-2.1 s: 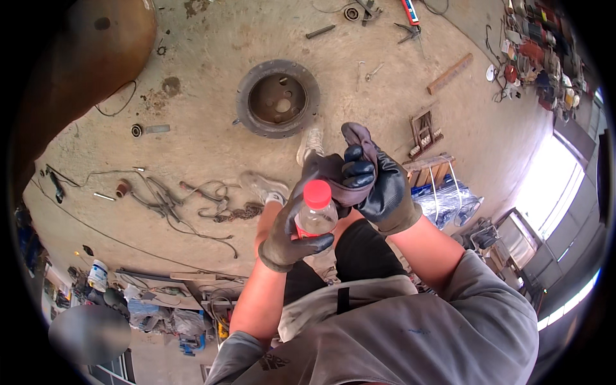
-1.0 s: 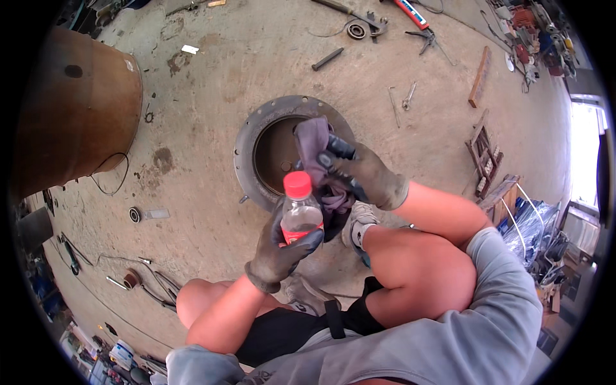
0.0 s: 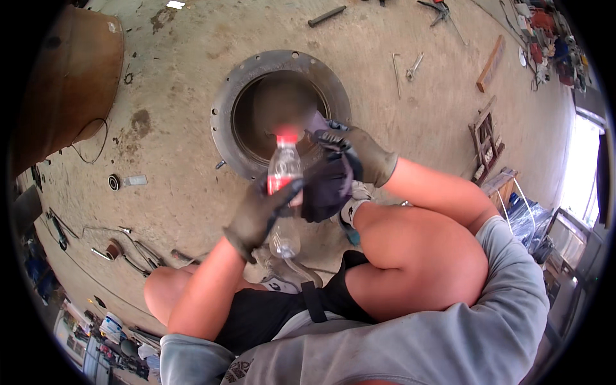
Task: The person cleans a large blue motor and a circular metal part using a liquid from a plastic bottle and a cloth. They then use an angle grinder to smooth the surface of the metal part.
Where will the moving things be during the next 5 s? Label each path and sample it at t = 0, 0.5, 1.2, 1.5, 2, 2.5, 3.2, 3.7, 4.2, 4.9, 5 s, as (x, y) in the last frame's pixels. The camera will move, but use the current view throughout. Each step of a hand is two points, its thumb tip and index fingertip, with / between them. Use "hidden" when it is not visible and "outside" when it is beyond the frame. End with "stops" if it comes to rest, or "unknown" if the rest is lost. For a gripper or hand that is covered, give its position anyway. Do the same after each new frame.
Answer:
clear plastic bottle with red cap: (285, 193) (286, 144) (232, 214) (205, 236) (210, 243) (218, 248) (210, 248) (221, 242) (223, 245) (227, 251) (231, 255)
dark purple-grey cloth: (325, 178) (337, 187) (335, 136) (336, 132) (333, 134) (333, 138) (332, 157) (324, 138) (326, 139) (331, 144) (330, 144)
left hand: (295, 184)/(299, 176) (298, 117)/(298, 127) (253, 231)/(240, 207) (228, 250)/(205, 216) (231, 264)/(210, 226) (239, 266)/(216, 228) (231, 267)/(211, 228) (240, 262)/(220, 222) (242, 265)/(218, 223) (243, 270)/(219, 231) (247, 274)/(222, 233)
right hand: (323, 140)/(312, 133) (329, 142)/(324, 145) (305, 119)/(300, 106) (304, 115)/(288, 95) (310, 121)/(297, 110) (305, 121)/(297, 101) (314, 130)/(306, 119) (296, 103)/(295, 87) (301, 109)/(293, 99) (303, 115)/(299, 95) (307, 116)/(301, 102)

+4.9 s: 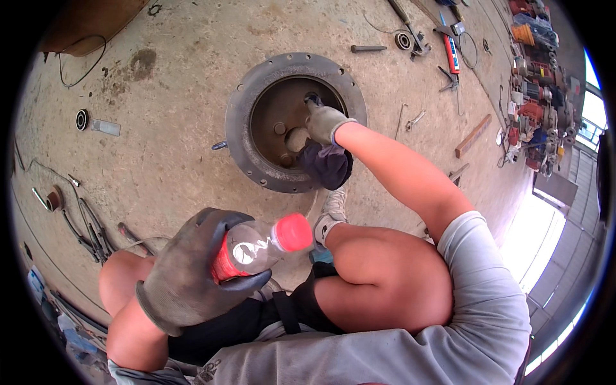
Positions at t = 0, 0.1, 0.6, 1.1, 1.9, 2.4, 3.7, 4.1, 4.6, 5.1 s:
clear plastic bottle with red cap: (247, 250) (251, 255) (258, 249) (259, 258) (264, 246) (260, 245) (352, 164) (349, 181) (330, 171) (260, 206)
dark purple-grey cloth: (325, 164) (324, 164) (318, 167) (308, 162) (307, 163) (288, 132) (390, 175) (394, 169) (378, 118) (333, 80)
left hand: (261, 275)/(247, 224) (263, 279)/(249, 227) (270, 273)/(260, 223) (269, 282)/(263, 232) (273, 268)/(269, 221) (269, 270)/(260, 221) (365, 137)/(363, 150) (366, 161)/(357, 168) (340, 189)/(321, 166) (280, 226)/(268, 187)
right hand: (311, 128)/(312, 107) (314, 130)/(311, 114) (308, 137)/(311, 133) (326, 137)/(321, 132) (309, 137)/(309, 129) (305, 117)/(296, 114) (390, 182)/(390, 172) (398, 170)/(392, 164) (370, 124)/(383, 112) (336, 93)/(336, 80)

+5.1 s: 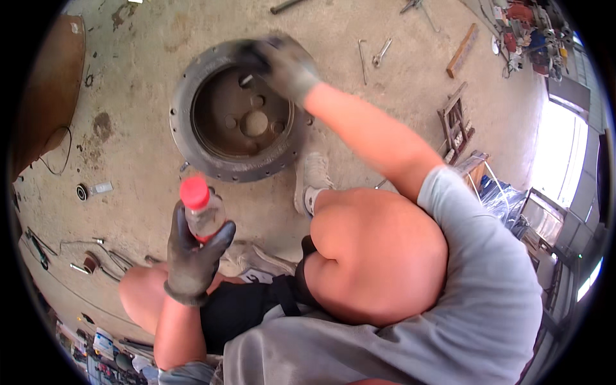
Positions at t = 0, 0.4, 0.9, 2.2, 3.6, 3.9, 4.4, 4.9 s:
clear plastic bottle with red cap: (204, 216) (132, 190) (126, 181) (134, 160) (175, 332) (228, 219) (240, 199) (231, 201)
dark purple-grey cloth: (252, 56) (246, 33) (255, 32) (535, 296) (245, 357) (335, 195) (325, 157) (183, 118)
left hand: (228, 227)/(207, 196) (141, 188)/(127, 177) (132, 180)/(118, 167) (115, 177)/(115, 124) (224, 333)/(195, 309) (234, 214)/(226, 202) (232, 183)/(242, 187) (245, 201)/(233, 203)
right hand: (261, 66)/(257, 53) (258, 50)/(258, 31) (271, 42)/(266, 27) (552, 298)/(579, 250) (295, 355)/(212, 365) (354, 215)/(320, 196) (342, 180)/(312, 156) (195, 143)/(180, 112)

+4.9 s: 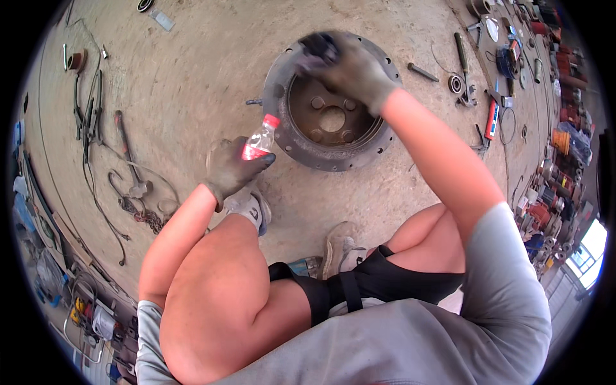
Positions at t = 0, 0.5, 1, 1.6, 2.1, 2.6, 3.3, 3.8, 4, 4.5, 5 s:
clear plastic bottle with red cap: (256, 147) (188, 135) (177, 129) (176, 123) (183, 116) (191, 129) (175, 125) (178, 120) (197, 114) (294, 180) (326, 176)
dark purple-grey cloth: (318, 52) (294, 37) (302, 36) (265, 48) (249, 64) (376, 47) (487, 100) (480, 134) (472, 122) (424, 132) (422, 140)
left hand: (271, 159)/(252, 151) (201, 133)/(185, 126) (190, 122)/(174, 118) (184, 126)/(169, 116) (194, 120)/(178, 108) (203, 130)/(183, 114) (187, 123)/(176, 110) (185, 119)/(176, 104) (201, 114)/(191, 95) (283, 190)/(273, 163) (311, 188)/(304, 161)
right hand: (303, 76)/(317, 47) (285, 57)/(292, 46) (295, 47)/(301, 38) (289, 52)/(289, 47) (269, 63)/(264, 54) (368, 52)/(380, 46) (488, 101)/(476, 94) (483, 128)/(481, 117) (479, 113)/(473, 102) (424, 130)/(431, 118) (423, 138)/(430, 124)

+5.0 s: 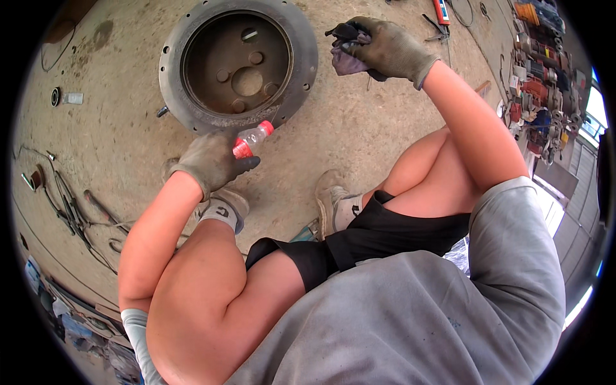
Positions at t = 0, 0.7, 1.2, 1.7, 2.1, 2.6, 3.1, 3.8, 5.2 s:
clear plastic bottle with red cap: (243, 146) (195, 172) (111, 180) (106, 185) (112, 178) (108, 182) stops
dark purple-grey cloth: (349, 50) (299, 79) (166, 113) (195, 123) (284, 133) (208, 145) (166, 122) (234, 135) (350, 53)
left hand: (252, 162)/(236, 139) (209, 183)/(204, 148) (131, 174)/(117, 169) (123, 164)/(109, 170) (136, 158)/(117, 164) (156, 186)/(144, 194) (158, 118)/(153, 101) (165, 110)/(164, 106) (161, 111)/(162, 108)
right hand: (346, 46)/(351, 29) (311, 89)/(292, 69) (189, 122)/(180, 114) (219, 122)/(203, 115) (290, 133)/(274, 134) (219, 139)/(206, 138) (186, 129)/(176, 120) (240, 142)/(225, 136) (351, 33)/(341, 36)

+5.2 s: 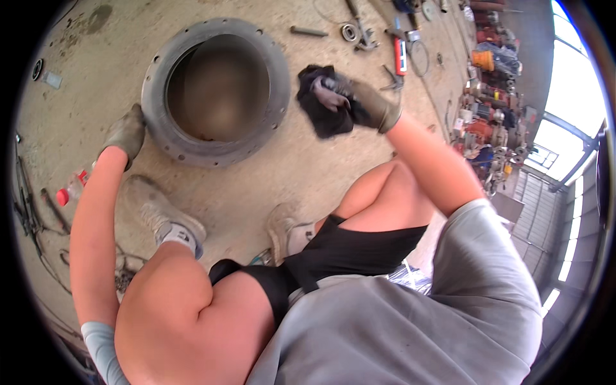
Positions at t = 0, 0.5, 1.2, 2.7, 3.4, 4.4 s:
dark purple-grey cloth: (324, 100) (328, 115) (262, 130) (262, 142) (269, 129) (153, 141)
right hand: (330, 83)/(319, 84) (335, 100)/(321, 97) (271, 145)/(254, 136) (270, 151)/(256, 146) (266, 136)/(263, 128) (164, 145)/(157, 139)

